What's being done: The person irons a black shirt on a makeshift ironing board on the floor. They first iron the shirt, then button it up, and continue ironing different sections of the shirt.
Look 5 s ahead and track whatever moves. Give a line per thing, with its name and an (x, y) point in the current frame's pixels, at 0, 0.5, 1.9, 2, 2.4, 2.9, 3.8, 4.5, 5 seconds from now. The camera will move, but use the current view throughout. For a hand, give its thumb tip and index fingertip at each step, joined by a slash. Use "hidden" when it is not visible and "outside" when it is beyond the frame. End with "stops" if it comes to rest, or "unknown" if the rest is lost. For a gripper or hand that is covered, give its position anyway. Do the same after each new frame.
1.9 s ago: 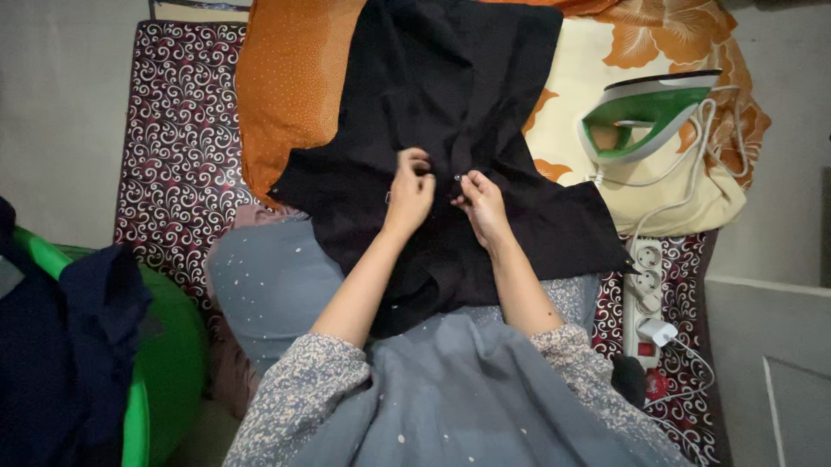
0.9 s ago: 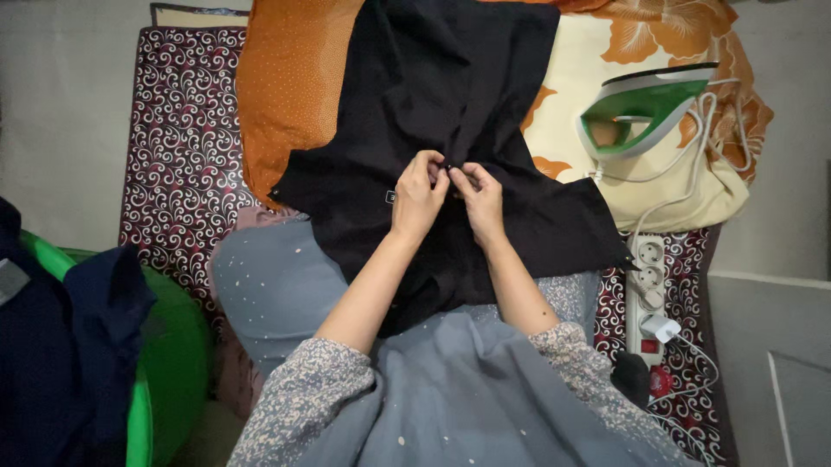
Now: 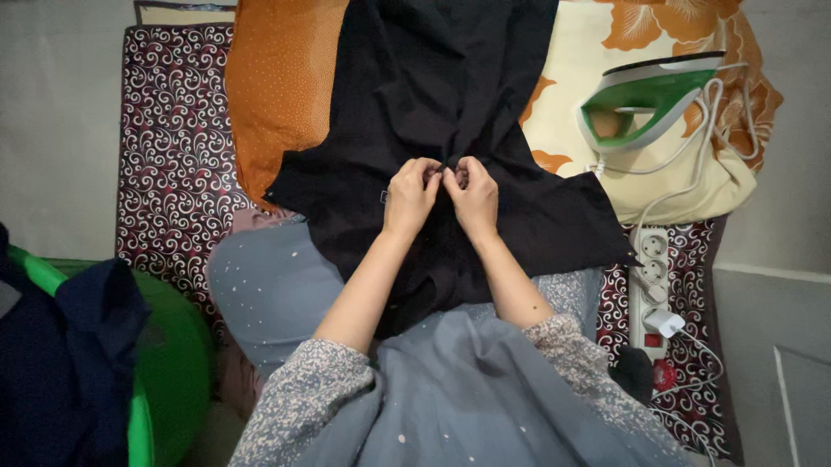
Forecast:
left hand: (438, 174)/(436, 165) (442, 170)/(436, 166) (445, 172)/(441, 165) (443, 174)/(440, 167) (444, 173)/(441, 169) (447, 179)/(441, 172) (450, 177)/(444, 173) (437, 153)/(431, 149) (433, 169)/(421, 166)

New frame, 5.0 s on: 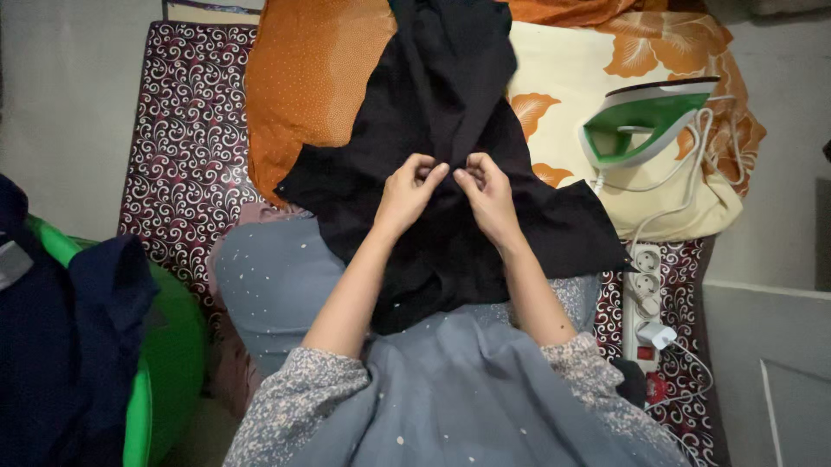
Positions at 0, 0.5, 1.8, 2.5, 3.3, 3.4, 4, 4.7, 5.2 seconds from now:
left hand: (441, 171)/(429, 168) (444, 172)/(438, 173) (446, 183)/(451, 180) (447, 184)/(434, 197) (414, 185)/(396, 171) (417, 187)/(399, 153) (443, 160)/(440, 152) (444, 186)/(436, 183) (439, 194)/(432, 206)
right hand: (458, 174)/(463, 169) (455, 185)/(462, 181) (465, 182)/(465, 177) (461, 187)/(464, 188) (473, 183)/(472, 182) (466, 190)/(468, 178) (475, 203)/(474, 198) (462, 196)/(463, 192) (465, 193)/(467, 190)

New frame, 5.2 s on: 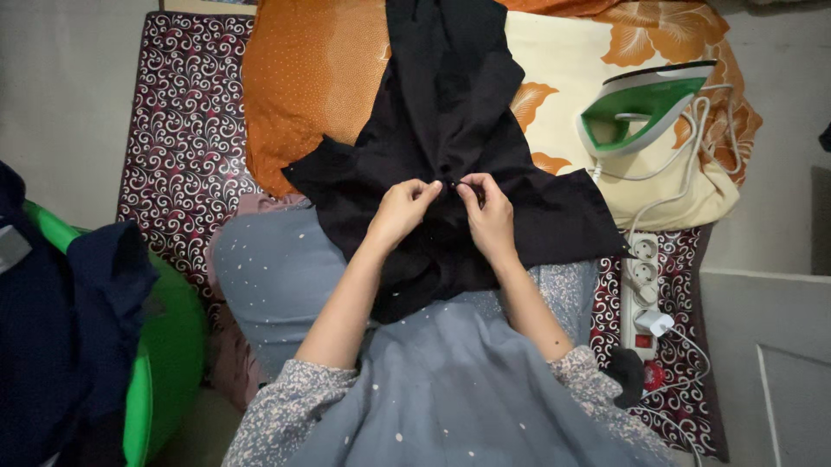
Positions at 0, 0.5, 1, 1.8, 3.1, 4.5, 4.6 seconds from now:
left hand: (437, 188)/(430, 200) (445, 184)/(437, 185) (437, 185)/(440, 182) (449, 195)/(438, 184) (447, 190)/(440, 185) (445, 176)/(431, 163) (439, 182)/(429, 177)
right hand: (463, 187)/(465, 184) (459, 191)/(461, 189) (454, 185)/(458, 188) (455, 186)/(457, 189) (456, 176)/(461, 177) (425, 221)/(433, 217) (431, 216)/(437, 211)

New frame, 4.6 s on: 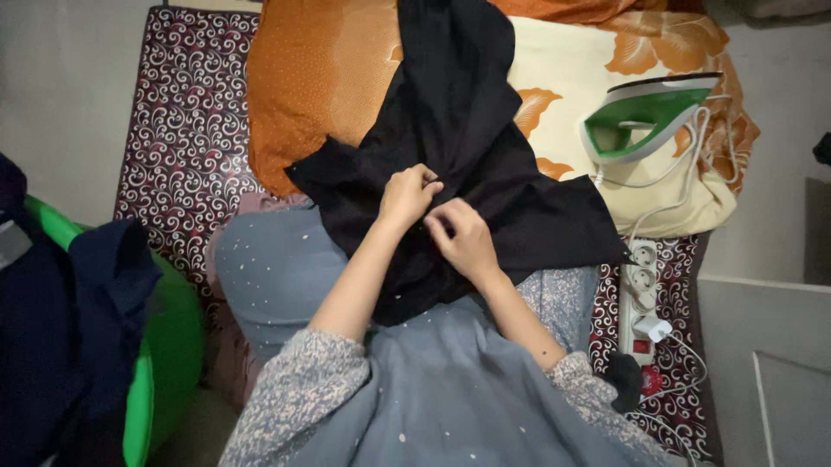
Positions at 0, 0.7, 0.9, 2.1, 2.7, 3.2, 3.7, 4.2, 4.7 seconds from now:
left hand: (442, 183)/(432, 177) (446, 175)/(438, 178) (445, 168)/(451, 175) (450, 181)/(443, 184) (442, 180)/(435, 183) (425, 174)/(417, 161) (423, 189)/(412, 185) (449, 190)/(444, 193) (451, 187)/(445, 181)
right hand: (435, 217)/(441, 212) (459, 182)/(468, 178) (458, 180)/(462, 178) (464, 174)/(469, 169) (460, 181)/(456, 177) (474, 189)/(468, 173) (471, 196)/(471, 187) (462, 192)/(465, 184) (463, 191)/(465, 185)

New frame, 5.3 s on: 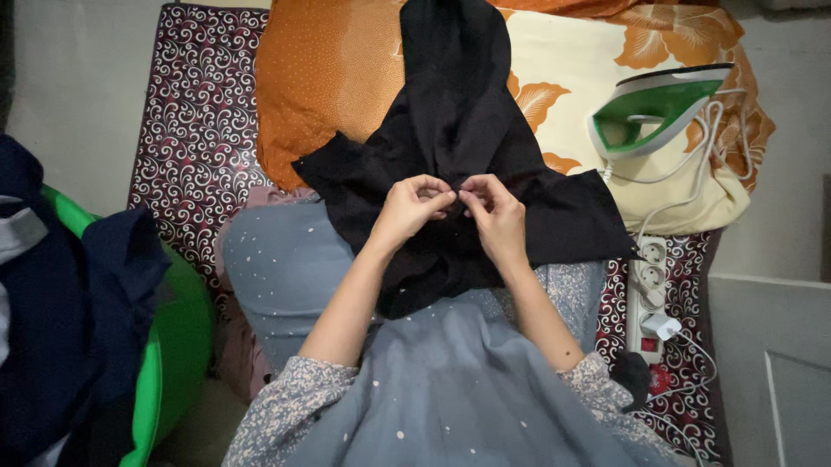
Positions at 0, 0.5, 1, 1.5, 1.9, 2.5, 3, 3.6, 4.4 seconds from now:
left hand: (452, 195)/(450, 192) (456, 195)/(447, 193) (456, 194)/(450, 191) (459, 195)/(452, 191) (463, 191)/(456, 188) (447, 196)/(450, 200) (443, 187)/(439, 175) (467, 189)/(458, 175) (468, 185)/(461, 187)
right hand: (462, 190)/(466, 185) (465, 189)/(465, 188) (468, 191)/(466, 190) (469, 186)/(470, 188) (472, 185)/(472, 188) (458, 195)/(459, 199) (465, 178)/(471, 180) (504, 168)/(505, 175) (478, 181)/(496, 188)

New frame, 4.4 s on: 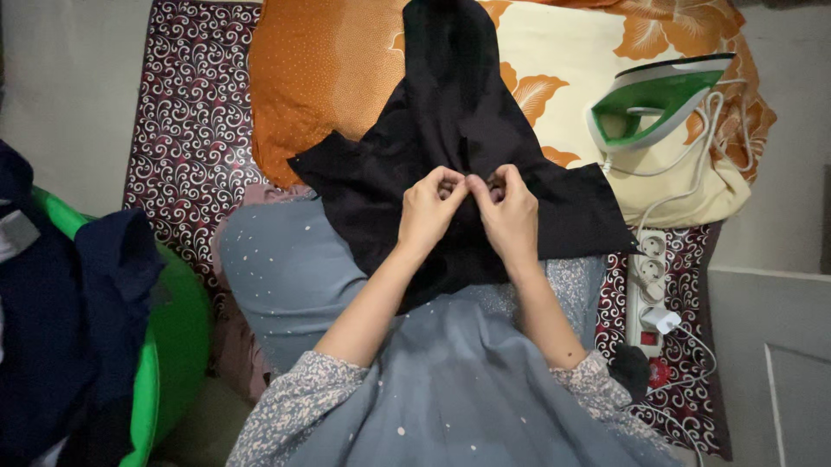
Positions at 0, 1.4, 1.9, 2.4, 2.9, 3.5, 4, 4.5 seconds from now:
left hand: (466, 181)/(459, 183) (461, 186)/(458, 190) (448, 178)/(442, 179) (433, 173)/(417, 165) (393, 145)/(380, 147) (441, 167)/(430, 164) (448, 167)/(439, 163) (448, 173)/(444, 166)
right hand: (476, 178)/(494, 184) (470, 177)/(479, 186) (468, 176)/(472, 184) (479, 180)/(482, 161) (467, 177)/(468, 162) (453, 169)/(460, 162) (462, 169)/(467, 167) (461, 171)/(464, 167)

